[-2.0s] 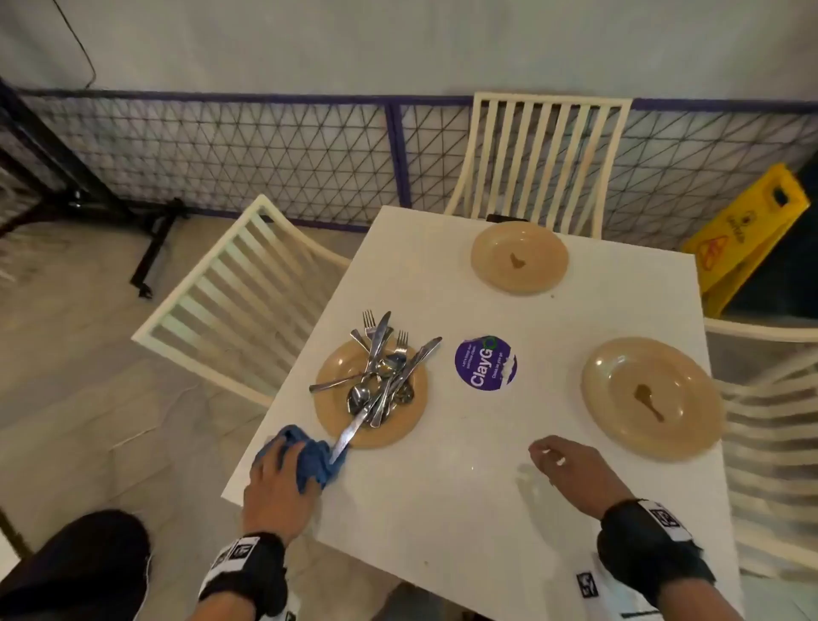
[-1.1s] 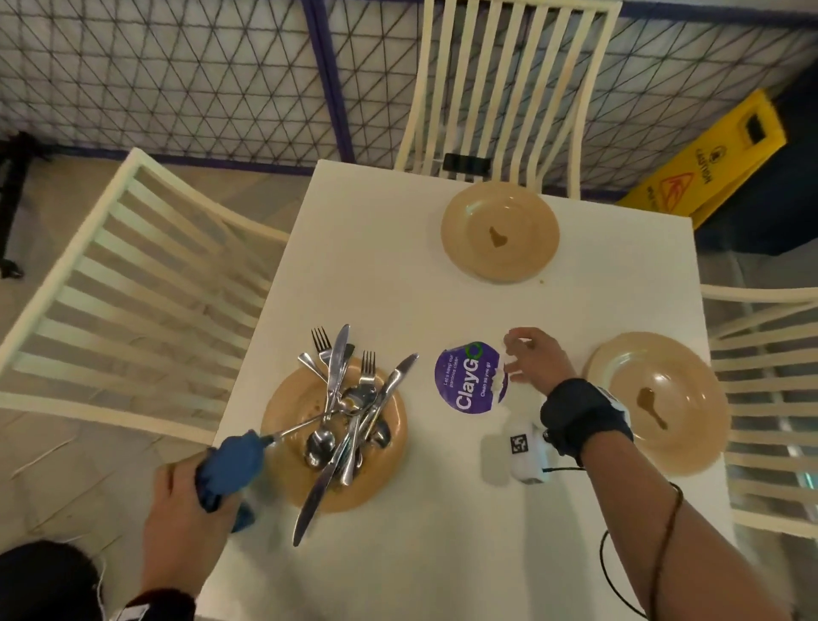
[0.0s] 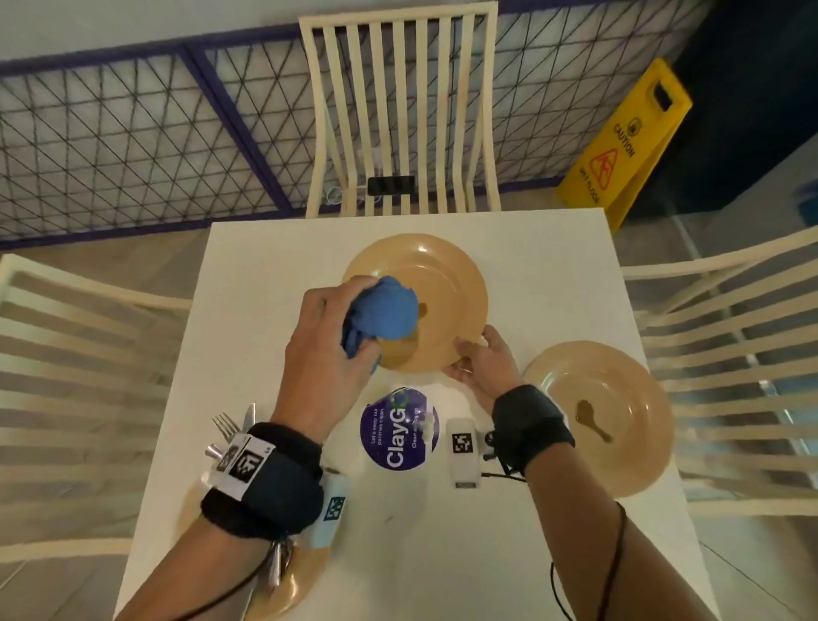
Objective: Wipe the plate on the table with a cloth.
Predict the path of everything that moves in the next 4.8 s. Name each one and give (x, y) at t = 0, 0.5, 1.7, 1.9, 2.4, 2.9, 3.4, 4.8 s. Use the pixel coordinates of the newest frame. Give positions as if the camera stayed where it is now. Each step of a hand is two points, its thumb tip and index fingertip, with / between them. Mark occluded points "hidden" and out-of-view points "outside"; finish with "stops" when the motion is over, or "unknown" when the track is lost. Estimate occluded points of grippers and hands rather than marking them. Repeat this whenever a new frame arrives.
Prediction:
blue cloth: (381, 314) (472, 416) (489, 476) (548, 536) (486, 599) (407, 509) (519, 544) (387, 521)
tan plate: (415, 302) (494, 417) (568, 596) (508, 526) (462, 593) outside outside (517, 585)
left hand: (371, 345)/(373, 283) (480, 471)/(482, 429) (454, 498)/(474, 426) (591, 593)/(633, 521) outside/(538, 575) (395, 546)/(419, 483) (512, 594)/(553, 537) (376, 522)/(396, 501)
right hand: (457, 344)/(460, 329) (561, 451)/(565, 401) (654, 596)/(640, 559) (617, 571)/(592, 504) outside/(562, 554) outside/(516, 601) outside/(615, 606) (611, 590)/(602, 535)

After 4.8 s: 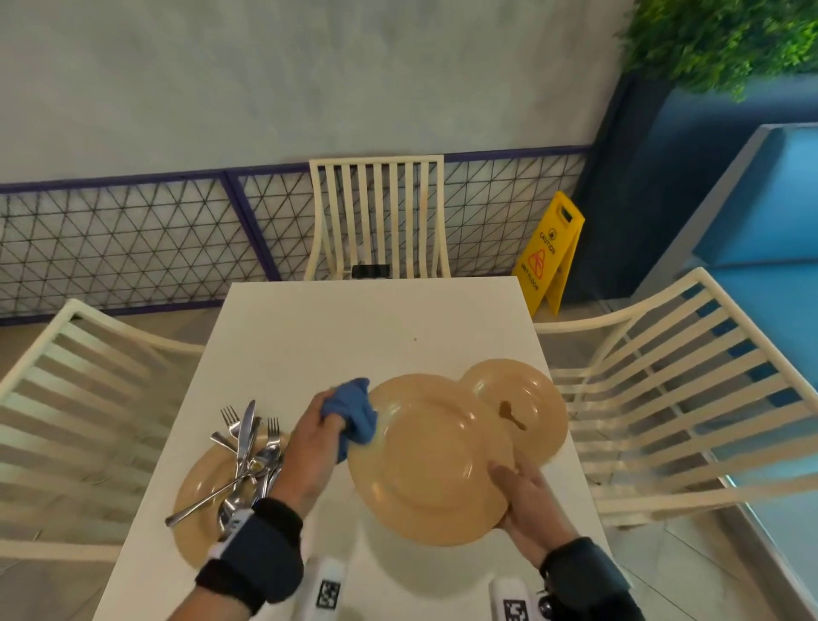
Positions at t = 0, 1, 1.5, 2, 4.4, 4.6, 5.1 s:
blue cloth: (350, 412) (380, 406) (406, 395) (394, 393) hidden (338, 394) (327, 401)
tan plate: (431, 458) hidden hidden hidden hidden (395, 376) (387, 365)
left hand: (343, 413)/(356, 400) (378, 417)/(385, 368) (398, 397)/(407, 352) (399, 405)/(403, 358) unknown

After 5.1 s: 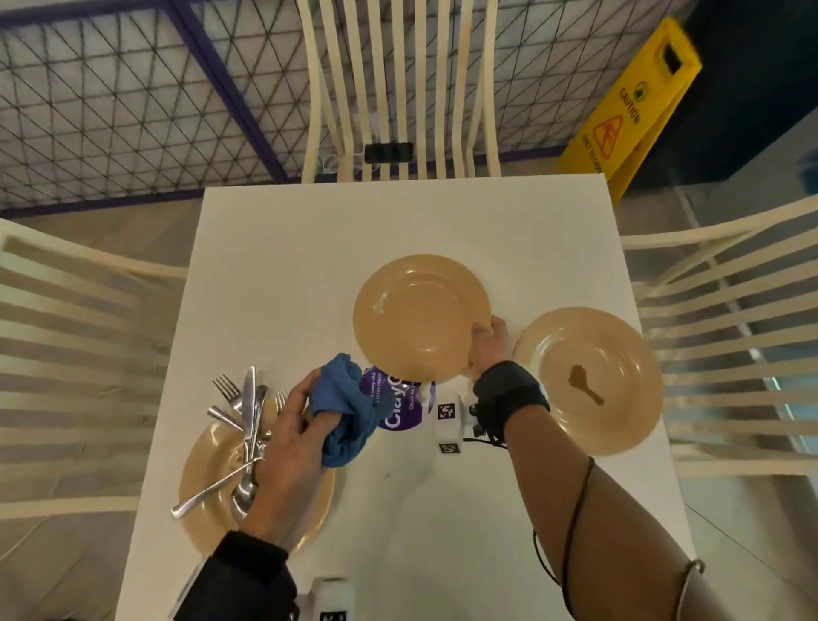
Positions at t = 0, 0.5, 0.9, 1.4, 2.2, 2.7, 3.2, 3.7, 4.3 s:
blue cloth: (346, 407) (369, 433) (441, 481) (514, 511) (633, 464) (666, 484) (702, 521) (700, 523) (619, 511)
tan plate: (588, 380) (588, 380) (577, 377) (561, 375) (567, 429) (563, 445) (577, 439) (605, 443) (611, 466)
left hand: (334, 405)/(336, 369) (361, 434)/(359, 392) (431, 476)/(440, 435) (506, 515)/(522, 466) (639, 523)/(645, 456) (659, 548)/(684, 474) (684, 589)/(714, 516) (667, 588)/(717, 529) (574, 554)/(624, 502)
right hand: (475, 328)/(477, 315) (496, 353)/(498, 352) (639, 434)/(658, 431) (614, 447)/(625, 417) (649, 541)/(669, 478) (672, 567)/(678, 496) (701, 566)/(697, 501) (779, 561)/(740, 492) (801, 549)/(757, 508)

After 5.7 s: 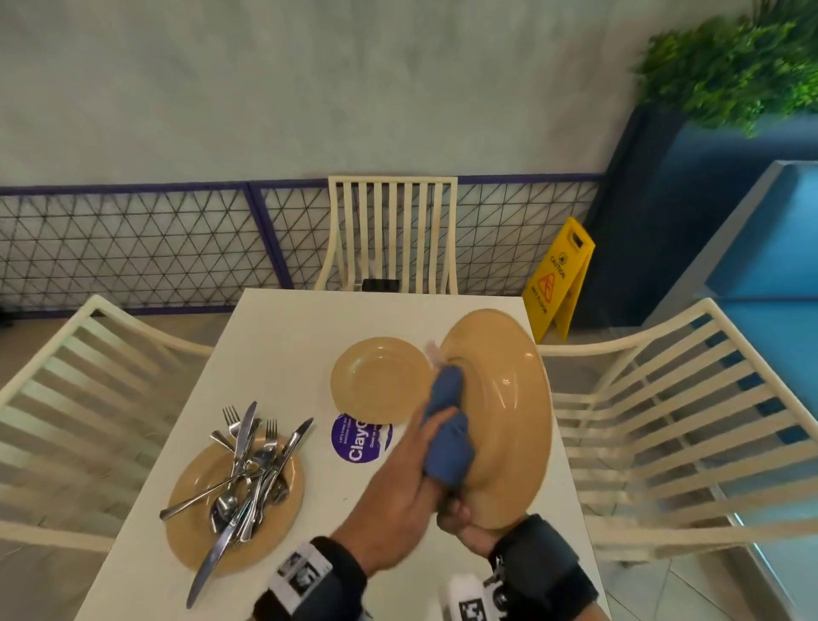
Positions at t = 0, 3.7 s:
blue cloth: (447, 433) (440, 484)
left hand: (456, 458)/(467, 411) (431, 457)/(458, 459)

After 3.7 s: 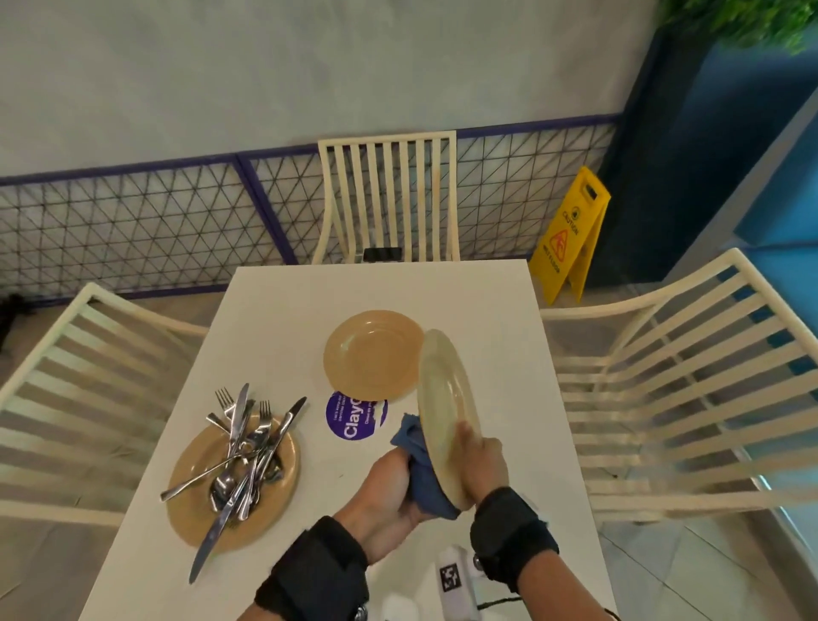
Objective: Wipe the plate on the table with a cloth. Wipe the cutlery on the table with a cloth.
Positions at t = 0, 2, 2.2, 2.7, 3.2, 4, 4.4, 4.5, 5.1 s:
blue cloth: (422, 467) (80, 580) (69, 585) (95, 516) (256, 440) (333, 413) (363, 421) (351, 414) (334, 437)
tan plate: (449, 417) (489, 454) stops
metal spoon: (210, 471) (189, 467) (194, 474) (193, 458) (210, 453) (326, 481) (358, 473) (347, 460) (346, 421)
left hand: (412, 439)/(441, 440) (105, 555)/(91, 565) (80, 577)/(69, 580) (85, 503)/(101, 489) (257, 426)/(263, 423) (332, 401)/(339, 407) (356, 413)/(372, 422) (345, 400)/(363, 409) (328, 408)/(349, 410)
right hand: (462, 419)/(465, 445) (256, 436)/(274, 426) (256, 430)/(271, 424) (261, 411)/(264, 411) (272, 377)/(272, 374) (354, 497)/(332, 520) (378, 478)/(356, 501) (373, 481)/(353, 504) (378, 462)/(358, 482)

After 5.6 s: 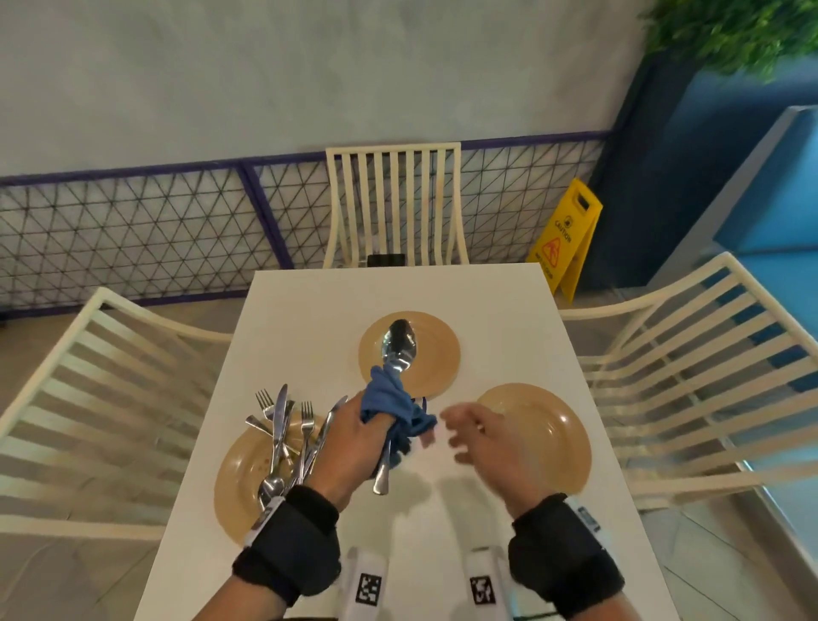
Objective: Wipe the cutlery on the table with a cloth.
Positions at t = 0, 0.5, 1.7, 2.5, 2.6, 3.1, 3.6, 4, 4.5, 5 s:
blue cloth: (394, 410) (407, 447) (260, 561) (180, 553) (172, 557) (199, 537) (313, 455) (362, 425) (393, 402) (360, 409)
metal spoon: (391, 403) (405, 446) (377, 517) (335, 483) stops
metal fork: (305, 448) (305, 448) (305, 448) (299, 457) (301, 457) (303, 454) (308, 459) (362, 442) (410, 444) (417, 434)
left hand: (397, 407)/(407, 409) (409, 450)/(417, 457) (270, 567)/(273, 561) (182, 571)/(186, 548) (173, 575)/(183, 544) (199, 536)/(206, 502) (304, 434)/(315, 431) (362, 399)/(368, 396) (397, 388)/(397, 382) (347, 384)/(362, 384)
right hand: (451, 410)/(437, 418) (428, 391)/(420, 404) (389, 470)/(387, 473) (296, 489)/(305, 500) (295, 490)/(305, 500) (301, 496)/(298, 512) (314, 507)/(313, 519) (364, 495)/(357, 510) (432, 490)/(425, 511) (440, 486)/(430, 506)

